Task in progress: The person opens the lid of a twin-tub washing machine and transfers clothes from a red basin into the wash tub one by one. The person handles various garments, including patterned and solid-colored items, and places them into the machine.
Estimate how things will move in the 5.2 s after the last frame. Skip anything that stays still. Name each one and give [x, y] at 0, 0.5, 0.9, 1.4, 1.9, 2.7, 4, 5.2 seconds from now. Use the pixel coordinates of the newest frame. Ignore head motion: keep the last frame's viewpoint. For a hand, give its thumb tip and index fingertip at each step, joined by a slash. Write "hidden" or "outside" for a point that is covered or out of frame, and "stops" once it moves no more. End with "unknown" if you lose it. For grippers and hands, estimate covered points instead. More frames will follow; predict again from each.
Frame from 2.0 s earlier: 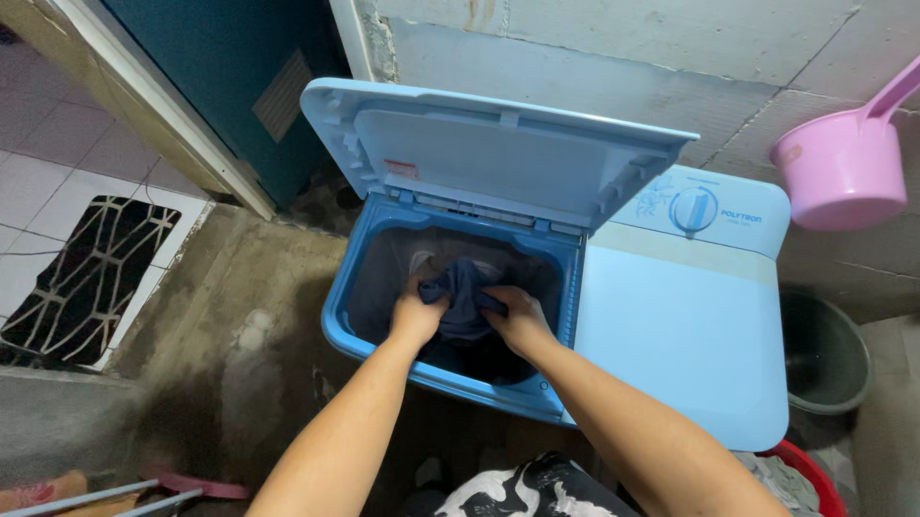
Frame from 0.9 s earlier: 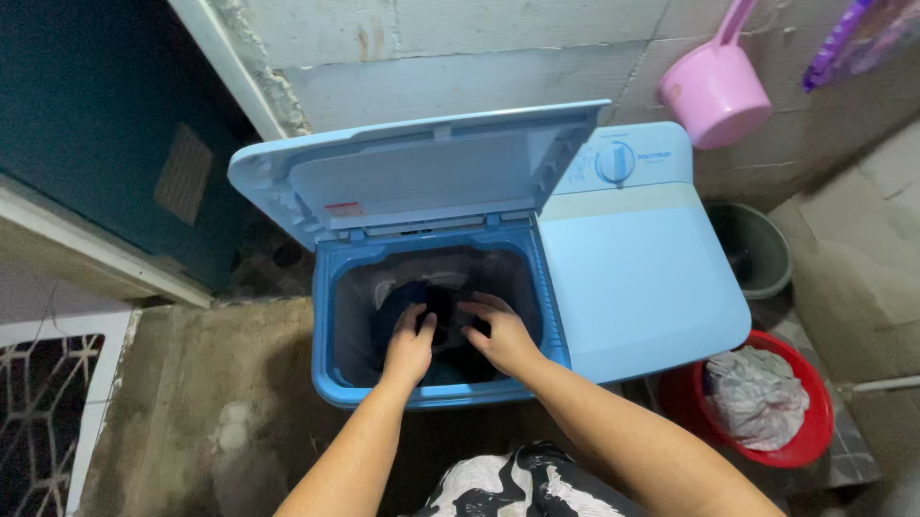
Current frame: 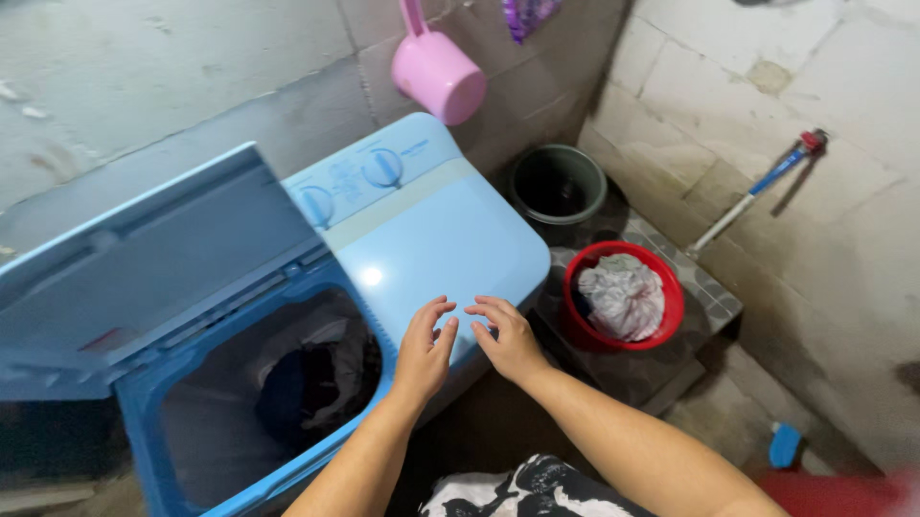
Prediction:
white patterned garment: [624, 299] [624, 299] [624, 299] [624, 299] [635, 259] [657, 288] [530, 307] [273, 359]
left hand: [452, 319]/[450, 303] [602, 309]/[597, 302] [625, 312]/[618, 311] [607, 301]/[603, 308] [596, 295]/[594, 303] [645, 283]/[653, 287] [524, 311]/[504, 288] [299, 373]/[262, 365]
right hand: [474, 324]/[468, 309] [626, 318]/[622, 306] [672, 318]/[669, 308] [623, 304]/[628, 289] [620, 276]/[626, 266] [667, 294]/[680, 258] [544, 313]/[525, 275] [339, 356]/[327, 323]

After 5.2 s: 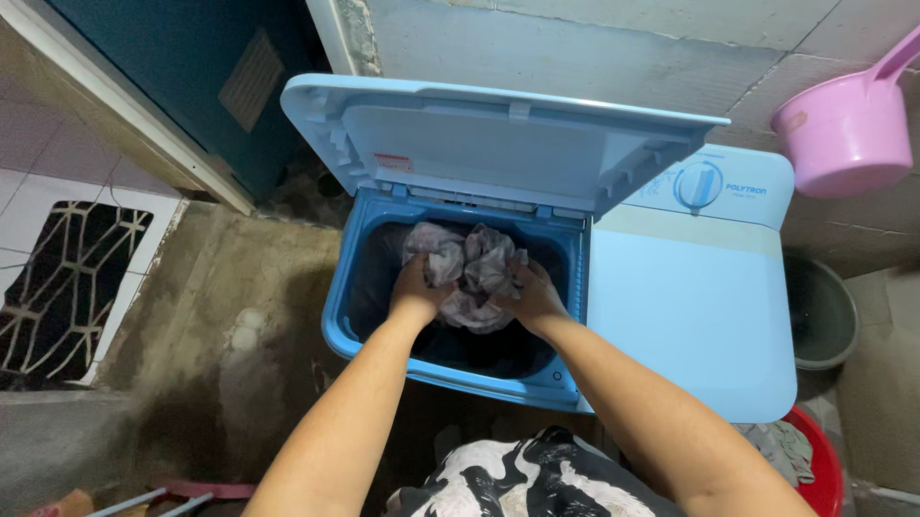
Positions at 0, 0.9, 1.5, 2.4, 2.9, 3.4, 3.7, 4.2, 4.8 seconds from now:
white patterned garment: [469, 273] [451, 327] stops
light grey garment: [776, 448] [776, 448] [776, 448] [776, 448] [776, 448] [770, 424] [751, 421] [797, 463] outside
left hand: [452, 283]/[429, 251] [474, 299]/[471, 283] [603, 348]/[601, 330] [774, 478]/[767, 469] [734, 454]/[723, 447] [691, 426]/[682, 423] [701, 421]/[691, 418] [773, 425]/[761, 431] outside
right hand: [496, 301]/[507, 264] [538, 316]/[534, 293] [671, 393]/[666, 371] outside/[811, 516] [780, 509]/[787, 500] [733, 437]/[778, 446] [742, 439]/[755, 443] [805, 504]/[800, 480] outside

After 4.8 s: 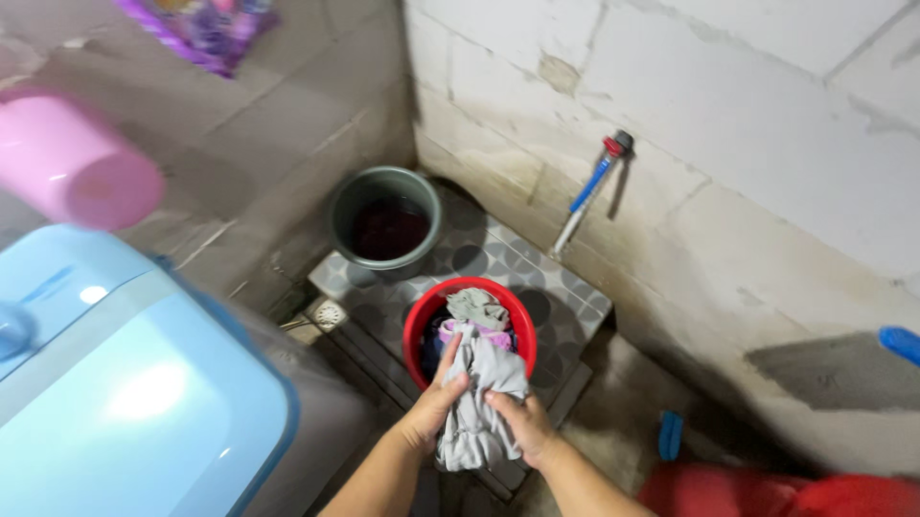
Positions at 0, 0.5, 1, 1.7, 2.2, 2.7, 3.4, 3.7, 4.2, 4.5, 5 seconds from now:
light grey garment: [479, 405] [408, 407] outside outside outside outside outside stops
left hand: [467, 376]/[468, 343] [375, 434]/[377, 388] outside outside outside outside outside outside outside outside [418, 436]/[425, 426]
right hand: [493, 393]/[485, 379] [450, 406]/[441, 393] [262, 516]/[250, 505] outside outside outside outside outside outside outside [481, 432]/[472, 428]

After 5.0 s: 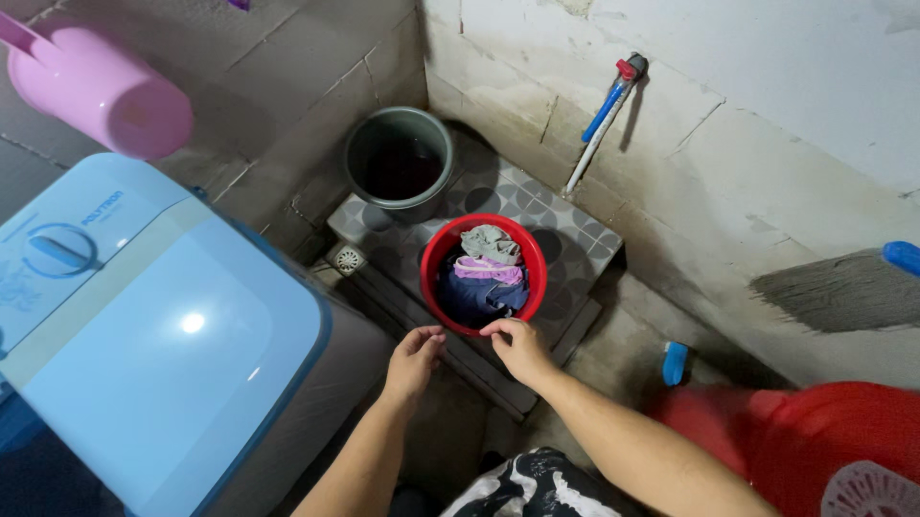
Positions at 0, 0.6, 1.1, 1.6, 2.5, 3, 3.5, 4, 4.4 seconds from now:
small grey-green garment: [490, 243] [490, 243] [494, 221] [477, 238] [467, 285] [372, 328] [227, 446] outside [138, 498]
left hand: [437, 337]/[442, 330] [456, 326]/[461, 324] [456, 311]/[459, 310] [449, 275]/[460, 286] [454, 269]/[475, 270] [349, 336]/[341, 300] [169, 483]/[167, 452] outside outside
right hand: [495, 334]/[487, 330] [510, 297]/[507, 289] [499, 257]/[495, 241] [471, 279]/[475, 268] [486, 284]/[478, 258] [374, 352]/[364, 302] [205, 482]/[176, 437] outside [100, 514]/[101, 489]

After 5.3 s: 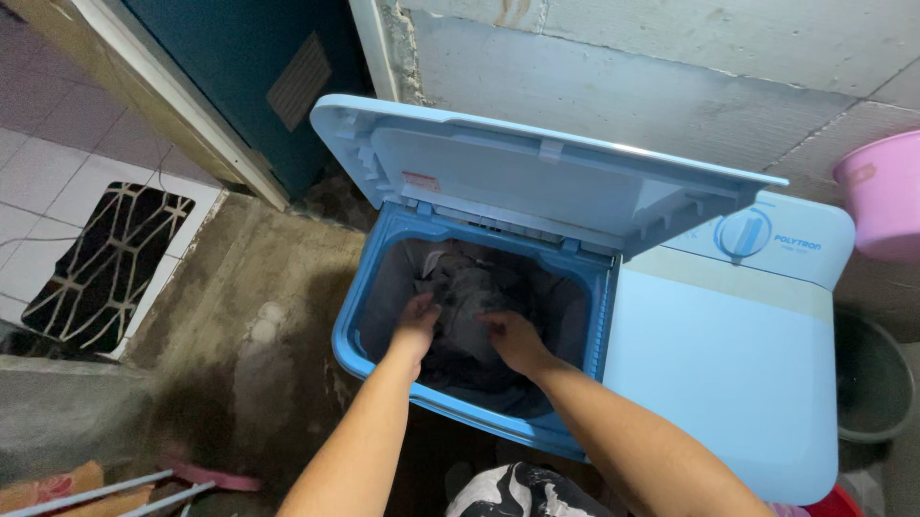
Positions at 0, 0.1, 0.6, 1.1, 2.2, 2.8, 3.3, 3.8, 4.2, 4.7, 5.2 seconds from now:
pink-purple garment with white trim: [788, 510] [788, 510] [788, 510] [788, 510] [788, 510] [788, 510] [803, 504] outside outside outside outside
left hand: [437, 308]/[434, 297] [443, 312]/[441, 300] [501, 340]/[507, 327] [596, 402]/[596, 385] outside [739, 514]/[737, 510] [750, 510]/[747, 506] outside outside outside outside
right hand: [491, 336]/[479, 321] [494, 340]/[480, 326] [537, 370]/[525, 351] [646, 447]/[637, 428] outside outside [783, 515]/[791, 514] outside outside outside outside

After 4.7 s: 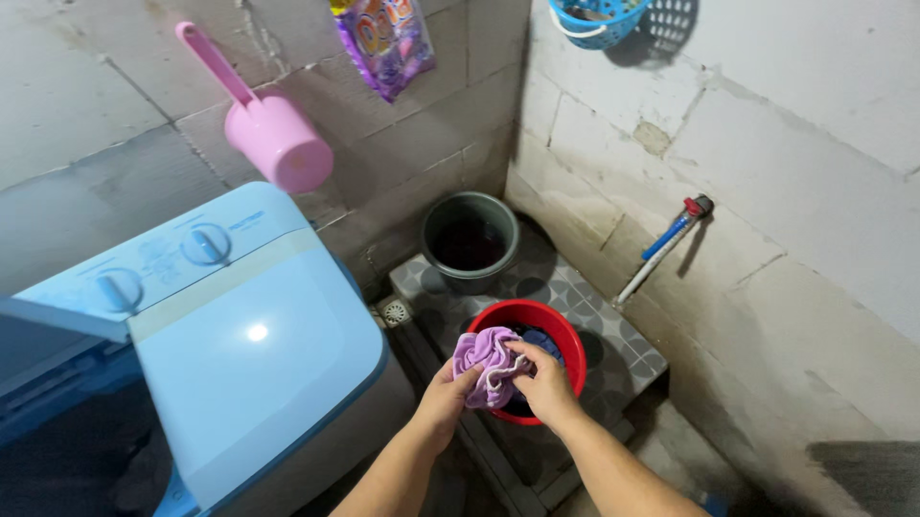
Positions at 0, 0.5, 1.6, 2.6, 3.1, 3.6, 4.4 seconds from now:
pink-purple garment with white trim: [492, 366] [395, 383] [171, 470] [188, 435] [188, 435] [188, 435] hidden
left hand: [478, 365]/[487, 353] [354, 413]/[363, 378] [104, 509]/[111, 488] [136, 473]/[143, 455] [96, 480]/[109, 459] [218, 450]/[231, 428] [468, 392]/[474, 387]
right hand: [511, 375]/[506, 345] [397, 398]/[385, 372] [131, 490]/[126, 462] [150, 473]/[131, 469] [138, 471]/[121, 462] [261, 435]/[243, 428] [519, 402]/[509, 394]

